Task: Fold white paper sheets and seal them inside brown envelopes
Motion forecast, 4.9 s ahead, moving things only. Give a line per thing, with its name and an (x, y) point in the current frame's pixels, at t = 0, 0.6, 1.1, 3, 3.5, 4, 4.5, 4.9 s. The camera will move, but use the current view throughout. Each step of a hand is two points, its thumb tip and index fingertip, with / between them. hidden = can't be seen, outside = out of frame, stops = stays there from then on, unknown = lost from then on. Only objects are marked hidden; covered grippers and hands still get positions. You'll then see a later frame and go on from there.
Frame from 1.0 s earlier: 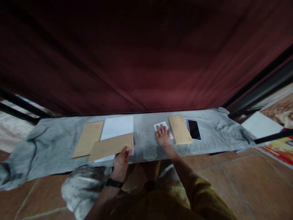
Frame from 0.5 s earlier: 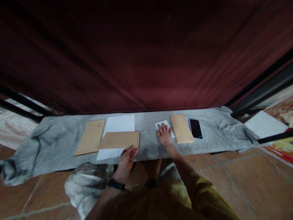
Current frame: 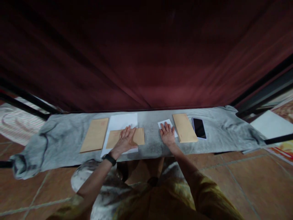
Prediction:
brown envelope: (126, 137) (127, 137) (130, 140) (132, 138) stops

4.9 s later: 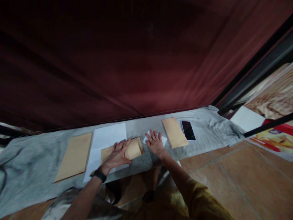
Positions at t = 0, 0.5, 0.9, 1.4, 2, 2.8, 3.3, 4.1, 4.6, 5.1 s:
folded white paper: (154, 140) (155, 141) (155, 141) (154, 140) (154, 142) (151, 156) (149, 153) (150, 146) (149, 146) (157, 141)
left hand: (129, 162)/(130, 140) (129, 161)/(130, 140) (129, 161)/(130, 140) (129, 161)/(129, 139) (129, 162)/(129, 140) (144, 153)/(146, 146) (142, 151)/(142, 148) (129, 163)/(130, 141) stops
right hand: (147, 141)/(146, 134) (153, 150)/(154, 141) (159, 152)/(159, 144) (158, 140)/(159, 134) (159, 140)/(157, 136) (156, 151)/(153, 148) (156, 156)/(154, 154) (157, 147)/(154, 145) (157, 147)/(155, 145) (163, 144)/(163, 140)

